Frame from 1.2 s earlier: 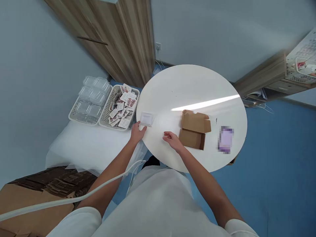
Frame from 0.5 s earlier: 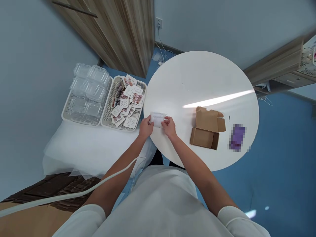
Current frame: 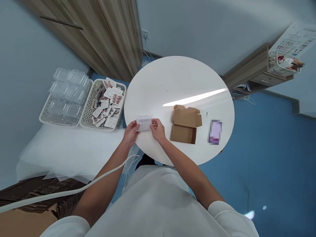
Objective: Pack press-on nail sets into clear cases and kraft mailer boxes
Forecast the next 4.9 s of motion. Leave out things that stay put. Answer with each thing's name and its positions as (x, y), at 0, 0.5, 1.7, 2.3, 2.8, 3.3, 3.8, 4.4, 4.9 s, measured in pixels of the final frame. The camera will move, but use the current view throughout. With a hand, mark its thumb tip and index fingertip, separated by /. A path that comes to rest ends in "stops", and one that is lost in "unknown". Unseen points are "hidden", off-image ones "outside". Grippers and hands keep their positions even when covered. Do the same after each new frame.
white foam-wrapped case: (144, 123) (179, 130) (175, 135) (175, 135) (175, 135) hidden hidden hidden hidden
kraft mailer box: (184, 130) (184, 130) (177, 135) (176, 135) (178, 131) (177, 139) (174, 139) (175, 141) (178, 142)
left hand: (141, 125)/(140, 122) (178, 133)/(175, 128) (168, 142)/(168, 137) (163, 114)/(165, 119) (169, 118)/(174, 119) (166, 131)/(169, 134) (165, 141)/(161, 132) (163, 150)/(166, 137) (170, 143)/(168, 139)
right hand: (152, 126)/(152, 121) (187, 135)/(186, 131) (186, 146)/(186, 141) (202, 127)/(195, 127) (200, 126)/(194, 120) (200, 140)/(190, 137) (187, 147)/(189, 143) (181, 156)/(187, 144) (193, 149)/(192, 140)

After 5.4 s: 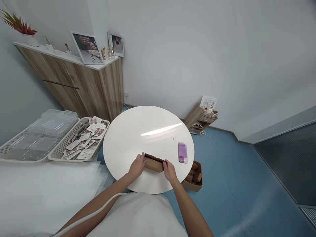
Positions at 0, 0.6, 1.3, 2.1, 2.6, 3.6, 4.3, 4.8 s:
kraft mailer box: (154, 163) (154, 163) (150, 168) (157, 167) (157, 168) (216, 173) (207, 165) hidden
left hand: (145, 161)/(145, 153) (143, 162)/(146, 155) (143, 163)/(143, 162) (148, 171)/(145, 162) (150, 170)/(149, 162) (214, 168)/(207, 168) (188, 172)/(183, 169) (133, 189)/(130, 184)
right hand: (165, 162)/(163, 161) (164, 167)/(164, 161) (161, 168)/(161, 164) (164, 175)/(169, 165) (165, 169)/(166, 161) (224, 178)/(223, 177) (208, 180)/(205, 178) (157, 179)/(153, 178)

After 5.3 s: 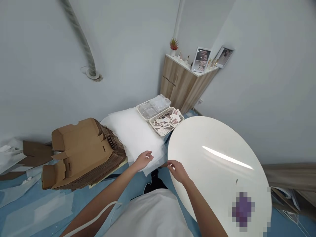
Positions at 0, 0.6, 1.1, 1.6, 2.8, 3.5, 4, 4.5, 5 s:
press-on nail card: hidden (159, 124) (160, 120) (160, 121) (190, 177) (217, 197) (219, 191) (213, 181) (207, 175)
left hand: (154, 156)/(153, 154) (159, 125)/(157, 124) (161, 122)/(159, 124) unknown
right hand: (169, 166)/(166, 162) (164, 127)/(163, 125) (160, 124)/(161, 121) (161, 124)/(162, 123) (180, 186)/(177, 176) (226, 207)/(224, 204) (226, 202)/(224, 198) (218, 187)/(221, 186) (212, 181)/(214, 177)

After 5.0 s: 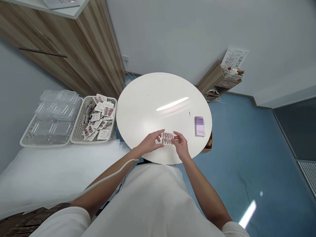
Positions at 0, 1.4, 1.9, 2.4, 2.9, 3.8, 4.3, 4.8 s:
press-on nail card: (167, 138) (137, 138) (132, 130) (131, 128) stops
left hand: (163, 146)/(165, 130) (134, 146)/(131, 136) (130, 138)/(127, 129) (129, 136)/(126, 126) (131, 149)/(127, 141) (83, 192)/(85, 183) (61, 161)/(63, 154) (56, 118)/(48, 116)
right hand: (173, 139)/(173, 132) (139, 145)/(141, 132) (135, 139)/(138, 128) (134, 137)/(137, 125) (145, 153)/(142, 140) (117, 160)/(117, 157) (86, 134)/(89, 130) (65, 112)/(65, 106)

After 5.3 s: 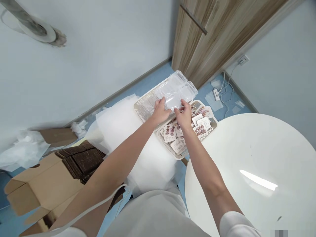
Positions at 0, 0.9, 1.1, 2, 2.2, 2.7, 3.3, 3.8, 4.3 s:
clear hinged plastic case: (172, 103) (166, 223) outside outside outside outside outside outside outside
left hand: (170, 110)/(165, 97) (158, 234)/(158, 211) outside/(169, 234) outside outside outside outside outside outside
right hand: (176, 109)/(181, 99) outside/(178, 225) outside outside outside outside outside outside outside

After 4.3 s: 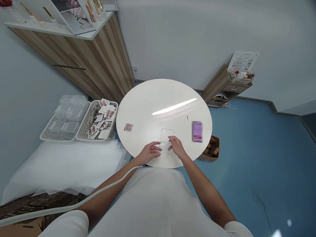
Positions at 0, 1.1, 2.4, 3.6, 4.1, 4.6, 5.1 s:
press-on nail card: (128, 128) (128, 128) (128, 128) (130, 128) (146, 135) (163, 138) (163, 140)
clear hinged plastic case: (166, 144) (161, 142) (163, 135) stops
left hand: (161, 154)/(160, 144) (157, 151)/(156, 145) (155, 150)/(154, 144) (128, 132)/(128, 124) (142, 140)/(143, 130) (159, 143)/(161, 134) (160, 145)/(159, 134)
right hand: (171, 137)/(168, 138) (165, 150)/(167, 144) (165, 148)/(168, 138) (133, 133)/(135, 125) (149, 141)/(149, 129) (166, 144)/(166, 134) (166, 146)/(168, 135)

